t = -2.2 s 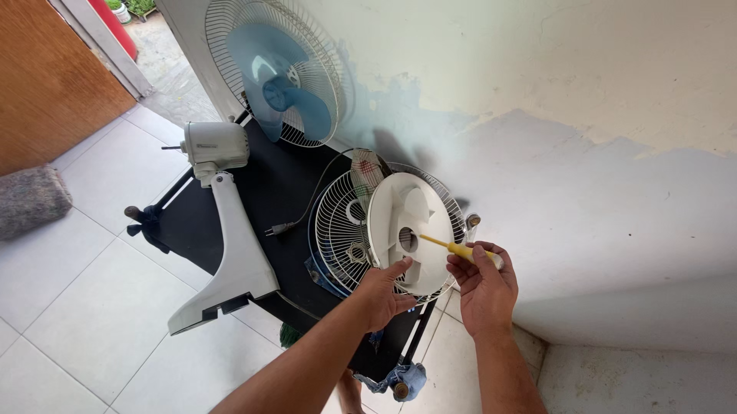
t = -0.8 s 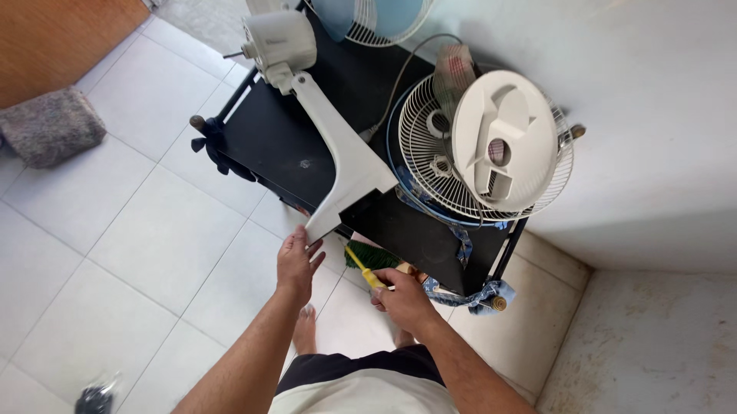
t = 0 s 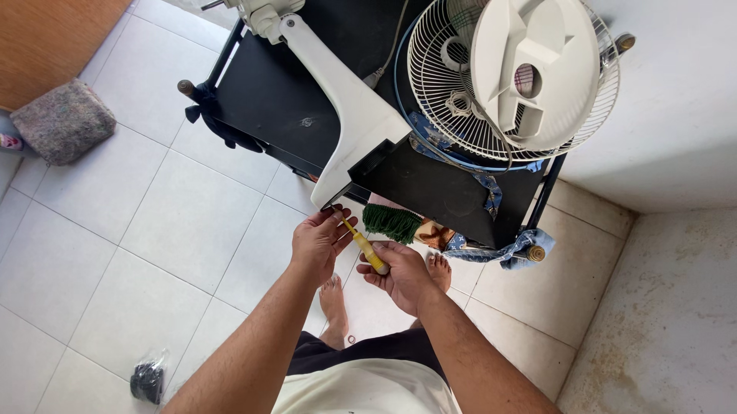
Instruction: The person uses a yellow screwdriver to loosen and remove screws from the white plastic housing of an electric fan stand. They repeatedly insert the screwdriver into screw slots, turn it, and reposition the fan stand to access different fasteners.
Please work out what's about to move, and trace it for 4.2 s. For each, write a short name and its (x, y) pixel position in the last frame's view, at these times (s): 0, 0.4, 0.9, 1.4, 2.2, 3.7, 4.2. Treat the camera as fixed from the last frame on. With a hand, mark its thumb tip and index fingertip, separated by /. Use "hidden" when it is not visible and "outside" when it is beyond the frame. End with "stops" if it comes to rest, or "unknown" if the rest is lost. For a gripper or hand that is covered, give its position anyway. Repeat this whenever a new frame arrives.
left hand: (337, 211)/(342, 209) (341, 214)/(336, 211) (343, 214)/(338, 212) (345, 213)/(339, 210) (342, 215)/(339, 215) (350, 217)/(353, 221) (344, 218)/(355, 217)
right hand: (379, 243)/(366, 246) (384, 255)/(364, 265) (388, 253)/(365, 264) (380, 255)/(372, 258) (372, 256)/(369, 257) (371, 255)/(364, 252) (377, 248)/(367, 249)

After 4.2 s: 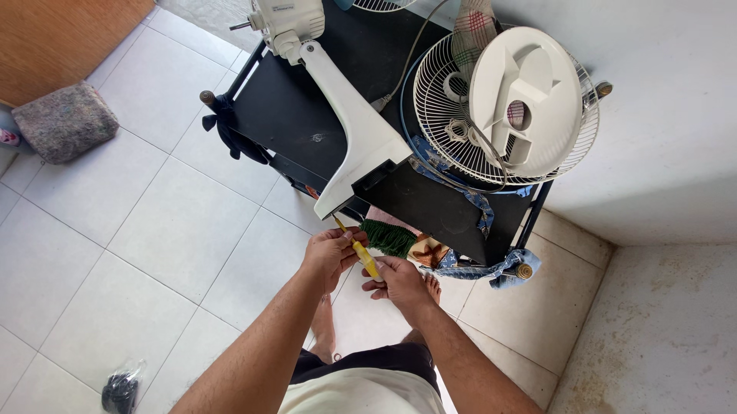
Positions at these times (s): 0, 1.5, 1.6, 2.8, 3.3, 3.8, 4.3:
right hand: (378, 262)/(367, 263) (375, 265)/(379, 258) (377, 265)/(367, 262) (363, 277)/(380, 257) (367, 277)/(377, 262) (379, 267)/(372, 267) (379, 265)/(369, 262)

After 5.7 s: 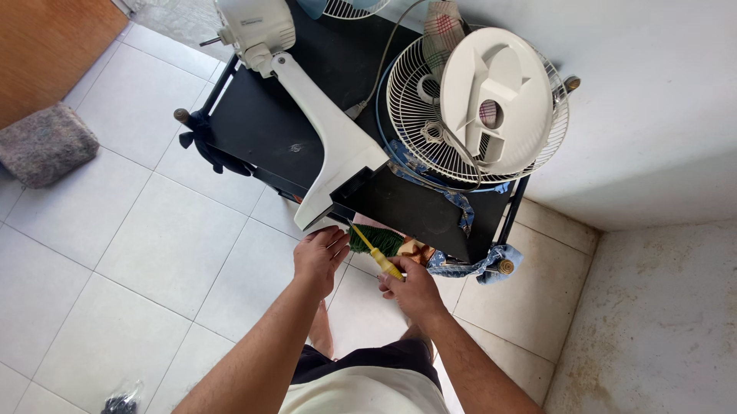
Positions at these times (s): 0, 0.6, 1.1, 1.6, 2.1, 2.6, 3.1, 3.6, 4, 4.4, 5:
yellow screwdriver: (379, 255) (372, 236) (373, 233) (374, 231) (370, 228) (369, 231) stops
left hand: (330, 228)/(336, 227) (345, 215)/(359, 217) (353, 213)/(364, 216) (357, 208)/(364, 220) (359, 211)/(360, 218) (348, 212)/(361, 213) (351, 212)/(361, 212) (356, 215)/(360, 215) (356, 214)/(357, 220) (351, 216)/(355, 218) (356, 212)/(358, 220)
right hand: (381, 273)/(383, 263) (377, 250)/(377, 247) (389, 241)/(378, 245) (392, 229)/(373, 239) (365, 241)/(374, 229) (371, 245)/(375, 239) (384, 238)/(372, 243) (381, 236)/(374, 238) (374, 246)/(376, 245) (365, 255)/(376, 248) (366, 254)/(383, 243)

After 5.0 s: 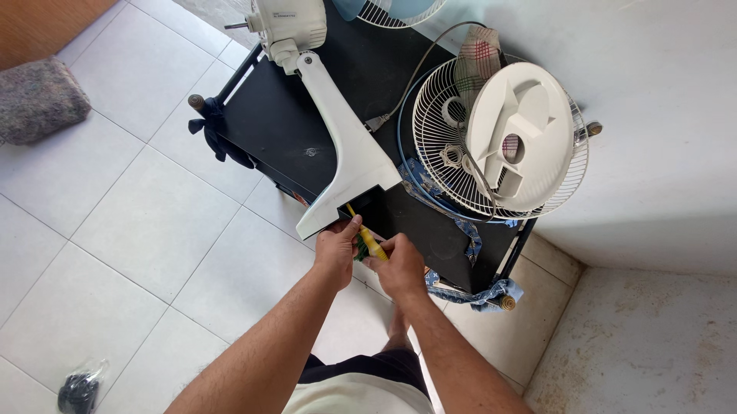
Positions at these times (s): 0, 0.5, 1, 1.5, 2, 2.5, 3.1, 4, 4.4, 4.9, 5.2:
right hand: (365, 258)/(383, 248) (372, 251)/(377, 246) (372, 250)/(367, 249) (367, 246)/(374, 238) (362, 250)/(381, 234) (370, 250)/(375, 233) (362, 243)/(379, 233) (370, 251)/(378, 240) (370, 259)/(377, 246) (374, 257)/(379, 248) (390, 235)/(376, 237)

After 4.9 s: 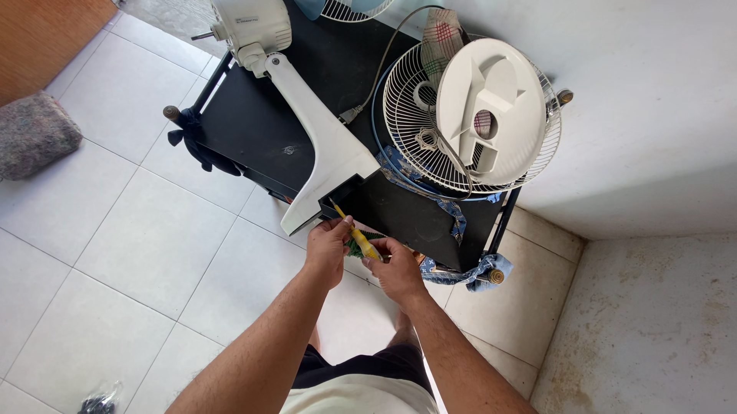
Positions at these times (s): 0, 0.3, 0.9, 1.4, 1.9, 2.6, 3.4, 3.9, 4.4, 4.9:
left hand: (350, 216)/(352, 222) (348, 209)/(348, 216) (345, 216)/(348, 219) (357, 232)/(366, 230) (355, 228)/(364, 232) (356, 233)/(362, 230) (358, 231)/(365, 226) (357, 234)/(363, 224) (351, 228)/(359, 225) (362, 226)/(358, 228)
right hand: (364, 258)/(370, 248) (379, 235)/(365, 238) (366, 244)/(367, 240) (368, 245)/(363, 249) (366, 254)/(360, 253) (369, 253)/(364, 253) (371, 250)/(361, 250) (368, 252)/(358, 248) (360, 242)/(360, 245) (355, 254)/(364, 246)

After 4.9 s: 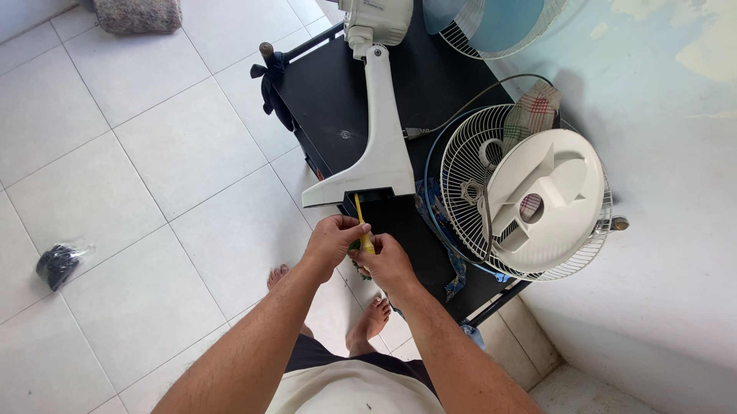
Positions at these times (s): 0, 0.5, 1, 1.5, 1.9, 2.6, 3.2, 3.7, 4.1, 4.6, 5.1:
yellow screwdriver: (364, 230) (361, 239) (410, 263) (429, 272) (408, 267) (403, 244) (401, 238) (423, 231) (446, 216) (439, 181) (440, 177)
white fan stand with motor: (383, 125) (383, 125) (383, 125) (383, 125) (413, 153) (422, 150) (423, 146) (428, 128) (406, 140) (394, 126) (392, 124)
left hand: (367, 226)/(362, 227) (361, 225)/(362, 227) (378, 240)/(382, 228) (372, 224)/(373, 217) (367, 197)/(354, 174) (394, 195)/(413, 165) (389, 205)/(401, 146) (391, 173)/(387, 166) (384, 141)/(386, 154) (392, 114)/(384, 107) (385, 110)/(379, 111)
right hand: (350, 248)/(359, 245) (361, 253)/(361, 251) (408, 277)/(410, 271) (428, 288)/(430, 282) (417, 282)/(410, 278) (408, 255)/(406, 245) (406, 247)/(402, 245) (414, 246)/(432, 233) (440, 232)/(470, 217) (432, 201)/(462, 168) (430, 195)/(460, 161)

